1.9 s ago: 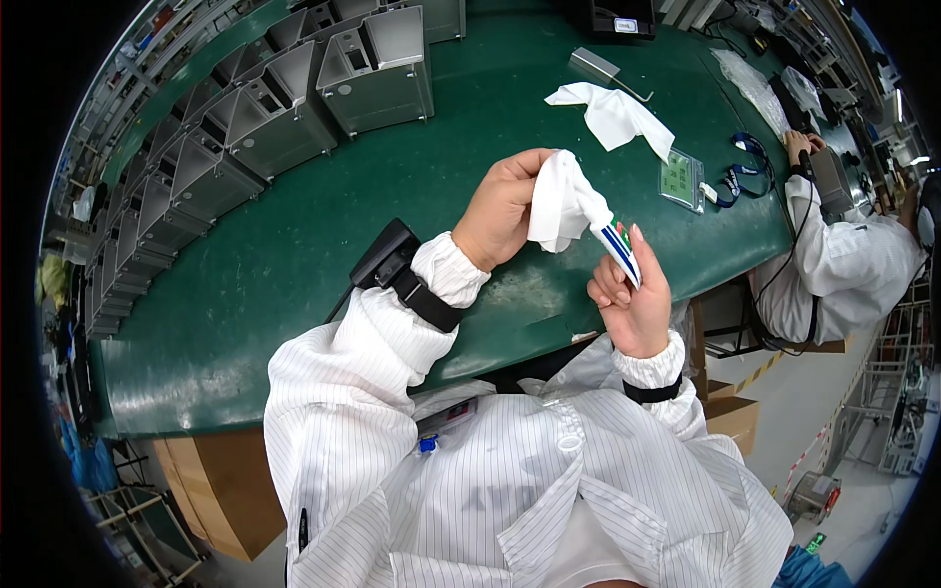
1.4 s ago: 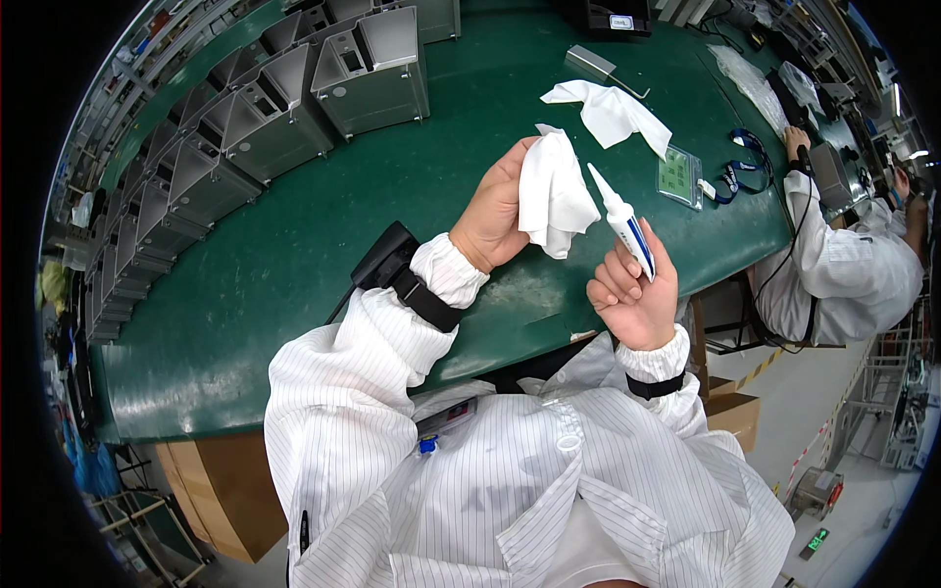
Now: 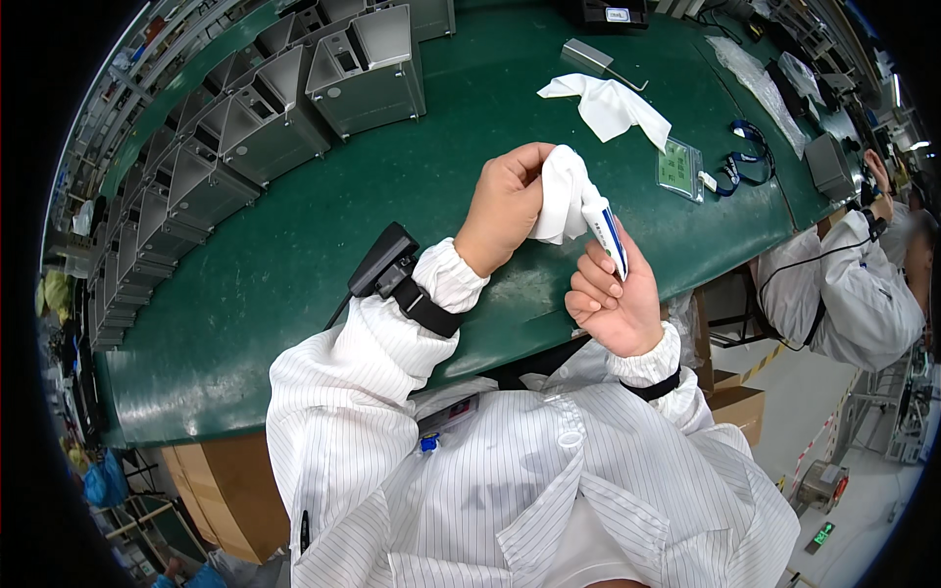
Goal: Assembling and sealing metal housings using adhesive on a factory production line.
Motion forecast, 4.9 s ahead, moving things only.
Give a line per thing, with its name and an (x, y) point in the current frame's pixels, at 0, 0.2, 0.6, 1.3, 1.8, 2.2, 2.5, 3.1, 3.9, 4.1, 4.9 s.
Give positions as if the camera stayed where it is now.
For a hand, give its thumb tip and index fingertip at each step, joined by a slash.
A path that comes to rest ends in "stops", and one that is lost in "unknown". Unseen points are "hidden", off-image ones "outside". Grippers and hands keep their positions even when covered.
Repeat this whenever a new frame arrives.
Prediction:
white wiping cloth: (562, 194) (552, 186) (565, 184) (543, 199) (550, 208) (552, 207) (545, 207) (558, 204) (552, 177) (566, 171) (576, 175)
adhesive tube with nozzle: (604, 232) (604, 236) (618, 229) (609, 240) (631, 231) (628, 232) (627, 232) (627, 239) (603, 204) (603, 200) (554, 233)
left hand: (564, 174)/(571, 161) (547, 161)/(556, 144) (553, 164)/(563, 143) (538, 154)/(550, 160) (554, 179)/(573, 164) (556, 176)/(575, 167) (548, 177)/(570, 164) (568, 191)/(577, 170) (553, 160)/(563, 148) (569, 155)/(580, 147) (571, 172)/(565, 163)
right hand: (617, 223)/(616, 267) (615, 225)/(616, 271) (647, 219)/(626, 244) (618, 241)/(618, 274) (661, 218)/(642, 257) (656, 222)/(640, 256) (656, 219)/(640, 256) (653, 227)/(638, 258) (620, 204)/(612, 233) (615, 206)/(606, 224) (584, 155)/(585, 151)

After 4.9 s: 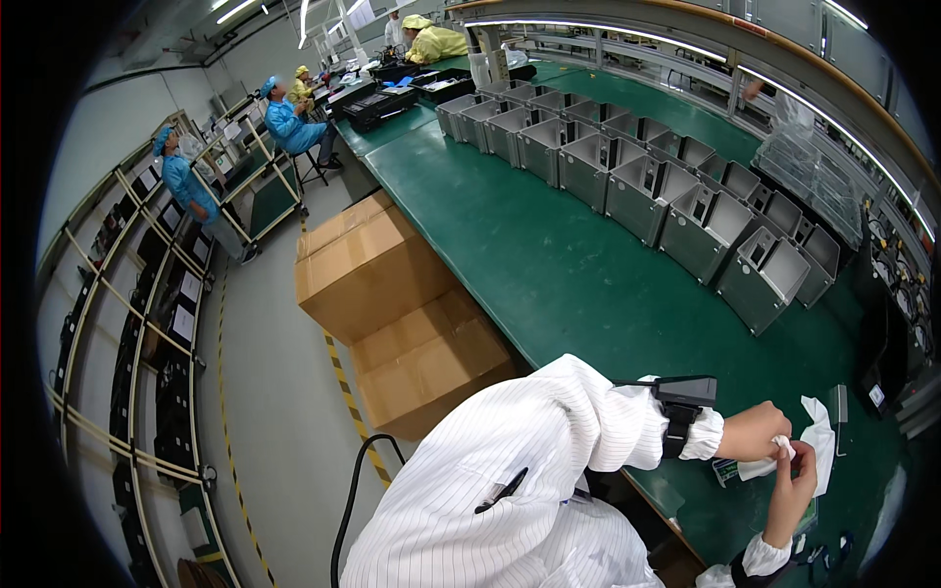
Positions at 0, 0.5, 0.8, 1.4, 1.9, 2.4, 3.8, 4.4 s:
white wiping cloth: (770, 456) (755, 458) (749, 440) (798, 422) (760, 406) (757, 412) (767, 394) (752, 412)
adhesive tube with nozzle: (726, 469) (719, 479) (718, 469) (764, 457) (729, 434) (721, 436) (742, 439) (721, 449)
left hand: (771, 451)/(774, 444) (763, 454)/(768, 438) (760, 433)/(758, 423) (811, 398)/(807, 403) (772, 383)/(778, 385) (760, 390)/(762, 395) (782, 374)/(785, 379) (763, 394)/(770, 395)
right hand: (786, 449)/(787, 450) (784, 450)/(785, 450) (786, 423)/(785, 425) (786, 400)/(794, 386) (764, 431)/(762, 423) (789, 419)/(783, 421) (771, 423)/(778, 405) (777, 420)/(771, 423)

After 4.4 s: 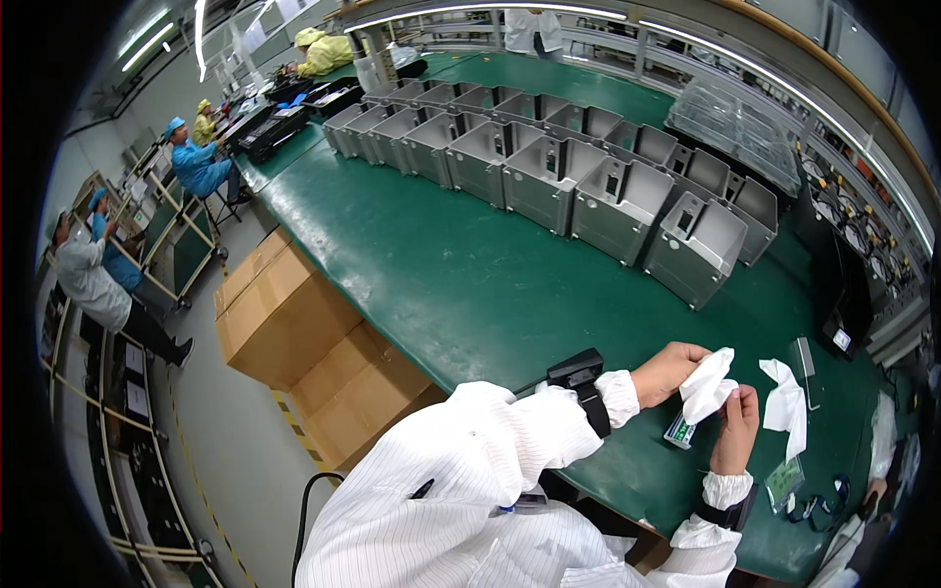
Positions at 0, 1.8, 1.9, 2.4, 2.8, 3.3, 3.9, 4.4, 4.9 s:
white wiping cloth: (707, 385) (708, 364) (706, 362) (702, 364) (711, 374) (706, 369) (695, 380) (716, 378) (723, 396)
left hand: (716, 365)/(724, 364) (698, 349)/(712, 342) (696, 348)/(710, 340) (696, 351)/(711, 342) (695, 356)/(702, 355) (695, 356)/(696, 358) (692, 362)/(697, 359) (706, 370)/(716, 367) (708, 394)/(741, 381)
right hand: (736, 389)/(731, 392) (728, 393)/(718, 375) (720, 397)/(714, 375) (716, 386)/(709, 369) (727, 385)/(731, 374) (699, 410)/(702, 404) (702, 384)/(692, 385) (698, 404)/(698, 404) (716, 403)/(717, 403)

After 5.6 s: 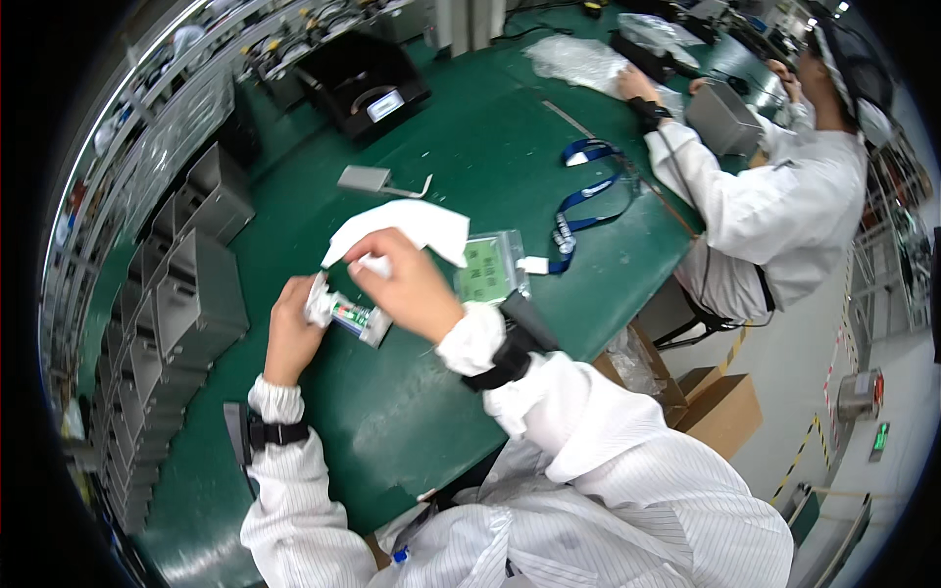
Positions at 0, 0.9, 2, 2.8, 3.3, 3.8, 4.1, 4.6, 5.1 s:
adhesive tube with nozzle: (354, 318) (357, 303) (352, 291) (343, 290) (343, 290) (343, 290) (343, 290) hidden hidden
left hand: (322, 310)/(323, 276) (336, 309)/(334, 278) (336, 295)/(323, 276) (258, 376)/(246, 356) outside/(403, 578) (440, 537)/(438, 532) (456, 532)/(450, 523) (428, 553)/(423, 542) (458, 566)/(445, 558)
right hand: (359, 271)/(358, 257) (380, 307)/(395, 303) (358, 299)/(382, 312) (390, 407)/(378, 392) (465, 543)/(468, 540) (471, 515)/(463, 505) (465, 529)/(469, 514) (461, 517)/(453, 509) (500, 584)/(492, 569)

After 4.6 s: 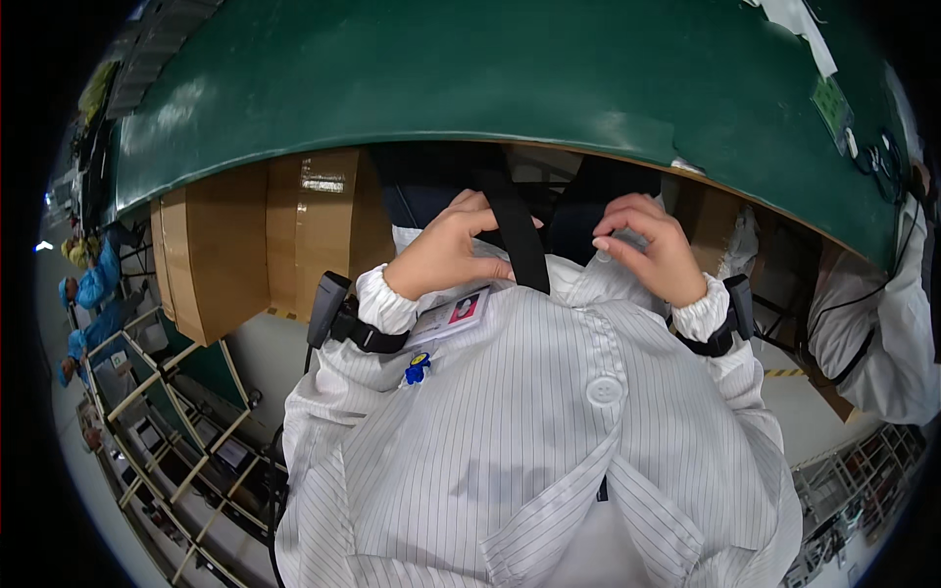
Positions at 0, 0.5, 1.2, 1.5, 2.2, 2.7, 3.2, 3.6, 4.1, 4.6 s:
left hand: (515, 260)/(523, 243) (533, 304)/(523, 282) (564, 326)/(555, 292) (554, 314)/(556, 284) (583, 344)/(581, 296) (579, 345)/(576, 298) (577, 348)/(578, 299) (583, 339)/(571, 293) (523, 247)/(517, 256) (278, 288)/(316, 305)
right hand: (602, 248)/(601, 232) (578, 363)/(581, 338) (577, 343)/(602, 307) (575, 337)/(596, 302) (587, 340)/(604, 304) (588, 347)/(596, 311) (585, 346)/(593, 308) (581, 335)/(589, 302) (625, 293)/(611, 300) (614, 219)/(605, 224)

